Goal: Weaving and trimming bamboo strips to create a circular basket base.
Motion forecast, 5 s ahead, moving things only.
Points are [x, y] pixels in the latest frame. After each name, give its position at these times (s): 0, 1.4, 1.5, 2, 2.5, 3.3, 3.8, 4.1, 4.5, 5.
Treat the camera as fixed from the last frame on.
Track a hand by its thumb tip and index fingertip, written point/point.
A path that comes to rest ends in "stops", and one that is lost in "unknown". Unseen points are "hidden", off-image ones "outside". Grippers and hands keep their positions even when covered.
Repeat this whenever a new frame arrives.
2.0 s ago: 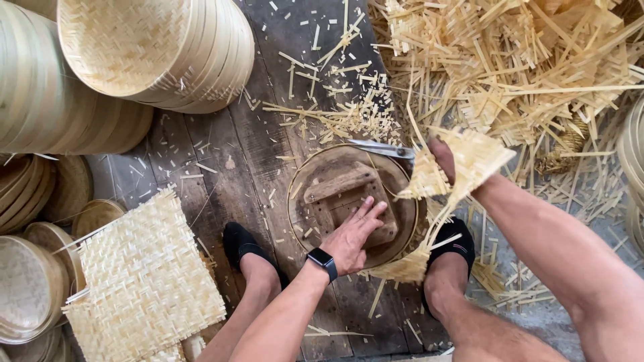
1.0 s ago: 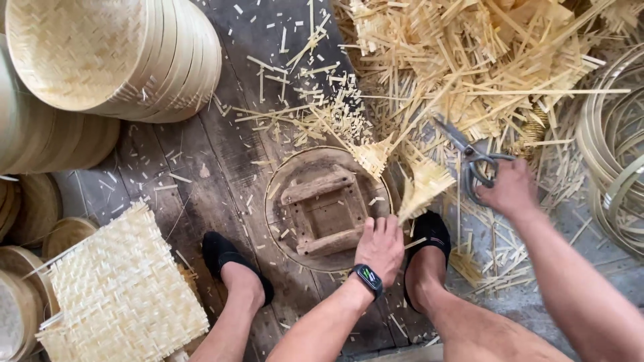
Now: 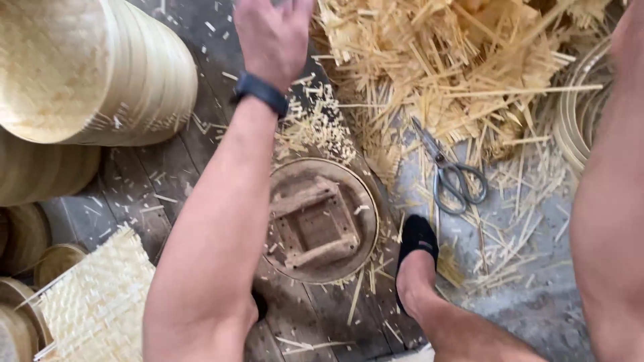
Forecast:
round wooden mold: [314, 221] [313, 232] [312, 230] [310, 233] [309, 236] [284, 254] outside [332, 300] [242, 341] [242, 341]
round woven bamboo tray: [314, 221] [317, 231] [316, 229] [318, 229] [318, 230] [307, 229] [243, 230] [190, 246] [247, 208] [271, 217]
left hand: outside [272, 190]/[268, 189] [274, 190]/[270, 188] [217, 185]/[237, 189] [262, 240]/[261, 239] [313, 274]/[311, 272] [251, 289]/[235, 243] [176, 245]/[187, 221] [163, 191]/[181, 190] [369, 213]/[345, 188]
right hand: [436, 115]/[435, 103] [371, 236]/[381, 222] [371, 235]/[380, 221] [372, 235]/[382, 221] [372, 233]/[378, 218] [362, 228]/[370, 198] [302, 234]/[303, 222] [413, 204]/[388, 197] [386, 218]/[361, 216] [378, 239]/[379, 234]

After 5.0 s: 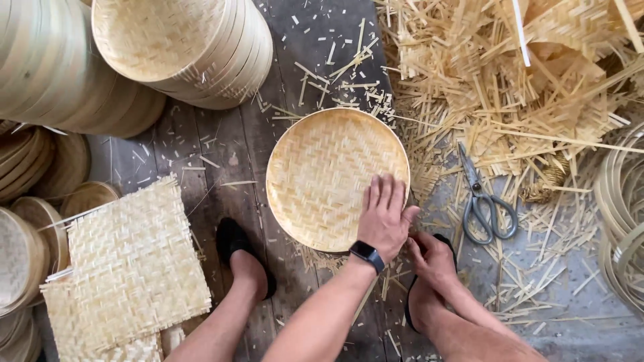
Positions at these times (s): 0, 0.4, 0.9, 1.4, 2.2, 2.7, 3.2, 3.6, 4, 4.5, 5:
round woven bamboo tray: [337, 179] [351, 134] [136, 10] stops
square woven bamboo mat: [138, 263] [138, 263] [138, 263] [138, 263] [306, 188] [347, 187] [337, 183] [347, 177] [337, 182] [335, 176] [303, 253]
square woven bamboo mat: hidden hidden hidden hidden [306, 188] [348, 187] [339, 183] [393, 187] hidden hidden hidden
left hand: [415, 206]/[398, 178] [311, 184]/[317, 178] [181, 69]/[191, 55] [187, 114]/[125, 90] [275, 251]/[297, 204] [288, 202]/[273, 199] [285, 200]/[276, 202] [340, 232]/[337, 229] [291, 196]/[284, 194] [286, 185]/[275, 180] [451, 266]/[457, 239]
right hand: [408, 239]/[408, 235] [416, 241]/[416, 237] [418, 242]/[416, 239] [418, 240]/[417, 238] [445, 215]/[427, 216] [408, 189]/[413, 186] [344, 219]/[338, 185] [349, 225]/[339, 190] [363, 216]/[361, 180] outside outside

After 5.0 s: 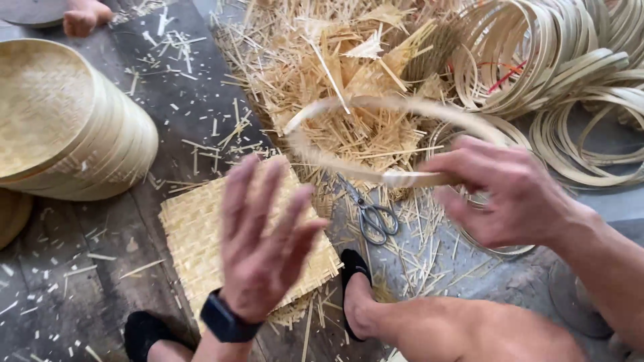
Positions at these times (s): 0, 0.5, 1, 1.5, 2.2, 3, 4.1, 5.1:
square woven bamboo mat: [226, 246] [226, 246] [226, 246] [226, 246] [226, 246] [226, 246] [189, 212] [209, 197]
bamboo hoop: [394, 141] [370, 322] [275, 219] [251, 202] [249, 232] [258, 239] [254, 227] [262, 240]
left hand: [322, 218]/[304, 181] [222, 234]/[251, 299] [161, 238]/[197, 239] [146, 237]/[165, 241] [180, 267]/[180, 260] [202, 267]/[194, 263] [212, 206]/[199, 197] [234, 188]/[233, 202]
right hand: [438, 193]/[424, 172] [258, 267]/[300, 253] [328, 127]/[311, 132] [334, 160]/[323, 143] [295, 202]/[294, 189] [302, 208]/[306, 202] [261, 290]/[250, 248] [241, 182]/[249, 188]

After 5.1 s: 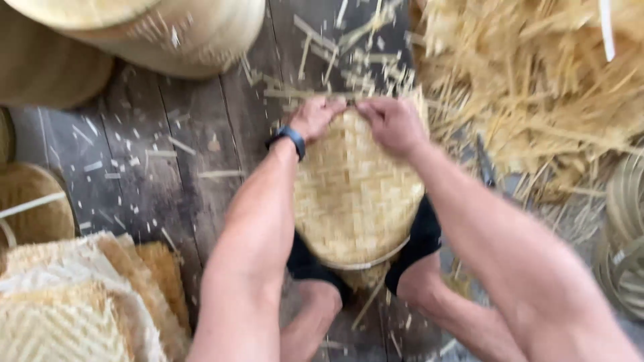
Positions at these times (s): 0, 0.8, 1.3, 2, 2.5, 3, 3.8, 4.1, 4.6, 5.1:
large metal scissors: [485, 169] [485, 169] [485, 169] [485, 169] [485, 169] [478, 195] [443, 191] [444, 186] [437, 178] [447, 178]
round wooden mold: hidden hidden hidden hidden [366, 210] [363, 213] [361, 201] [360, 201] [358, 203] [355, 204]
square woven bamboo mat: [357, 186] [350, 182] [332, 166] [343, 197] [369, 210] [366, 215] [366, 203] [365, 203] [363, 205] [357, 208]
bamboo hoop: [357, 186] [349, 183] [332, 169] [342, 195] [366, 210] [363, 213] [361, 201] [360, 201] [358, 203] [355, 204]
left hand: [345, 96]/[333, 109] [294, 118]/[286, 142] [259, 129]/[261, 127] [251, 174]/[269, 174] [249, 187]/[298, 196] [400, 180]/[327, 176] [401, 212]/[385, 168] [400, 215]/[382, 167] [390, 226]/[387, 173] [369, 246]/[395, 202]
right hand: [365, 100]/[369, 108] [405, 107]/[406, 128] [453, 106]/[447, 104] [421, 172]/[405, 176] [475, 184]/[434, 184] [478, 229]/[504, 212] [440, 209]/[465, 193] [440, 203]/[467, 190] [446, 187]/[462, 172] [451, 188]/[463, 186]

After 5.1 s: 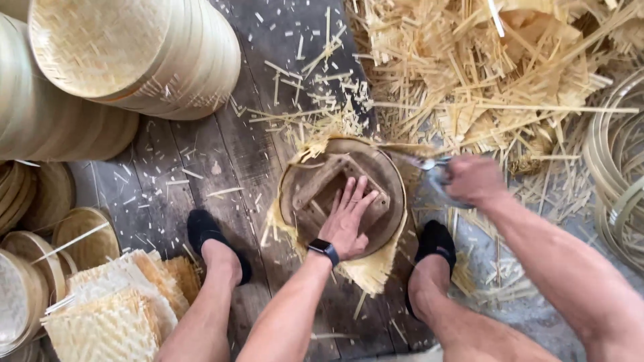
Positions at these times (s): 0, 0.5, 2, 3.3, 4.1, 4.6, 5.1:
large metal scissors: [433, 167] [414, 166] [431, 175] [410, 156] [408, 164] stops
woven bamboo offcut: hidden hidden [411, 162] [398, 165] [415, 176] [411, 175] [400, 167]
left hand: [360, 235]/[374, 191] [342, 241]/[368, 204] [366, 249]/[364, 200] [383, 216]/[343, 176] [368, 243]/[374, 198] [387, 212]/[344, 187] [385, 232]/[356, 189]
right hand: [436, 174]/[452, 172] [429, 181]/[442, 168] [428, 189]/[455, 167] [416, 181]/[430, 153] [444, 156]/[447, 161] [430, 172]/[434, 147] [410, 173]/[435, 156]

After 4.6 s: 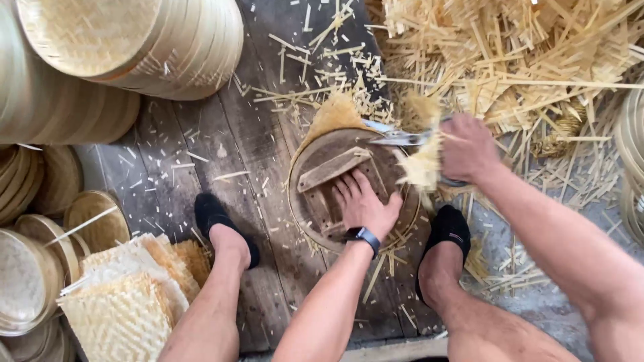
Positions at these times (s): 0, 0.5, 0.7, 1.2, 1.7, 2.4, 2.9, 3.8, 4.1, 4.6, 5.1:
large metal scissors: [421, 140] [417, 142] [438, 141] [447, 142] [421, 141] [525, 216] [513, 102] [493, 139] stops
round wooden mold: [352, 191] [356, 189] [354, 187] [352, 192] [352, 198] [351, 201] [357, 201] [357, 201] [355, 203] [349, 204] [359, 183]
square woven bamboo mat: [352, 191] [356, 189] [354, 187] [352, 192] [352, 198] [351, 201] [357, 201] [357, 201] [355, 203] [349, 204] [359, 183]
bamboo hoop: [352, 191] [356, 189] [354, 187] [352, 192] [352, 198] [351, 201] [357, 201] [357, 201] [355, 203] [349, 204] [359, 183]
woven bamboo offcut: [423, 156] [412, 147] [413, 155] [422, 166] [420, 177] [448, 194] [469, 27] hidden hidden hidden hidden
left hand: [396, 195]/[351, 169] [393, 215]/[364, 171] [384, 226]/[369, 173] [362, 241]/[372, 189] [347, 248]/[373, 200] [360, 242]/[374, 204] [369, 199]/[356, 207] [360, 121]/[355, 124] [305, 163]/[303, 163] [292, 221]/[293, 222] [341, 242]/[335, 239]
right hand: [444, 153]/[450, 126] [422, 153]/[450, 136] [454, 143]/[463, 133] [458, 151]/[469, 147] [455, 137]/[443, 128] [538, 231]/[550, 227] [516, 125]/[529, 138] [418, 193]/[423, 192] [412, 212]/[416, 208] [408, 217]/[411, 211] [422, 203]/[427, 198]

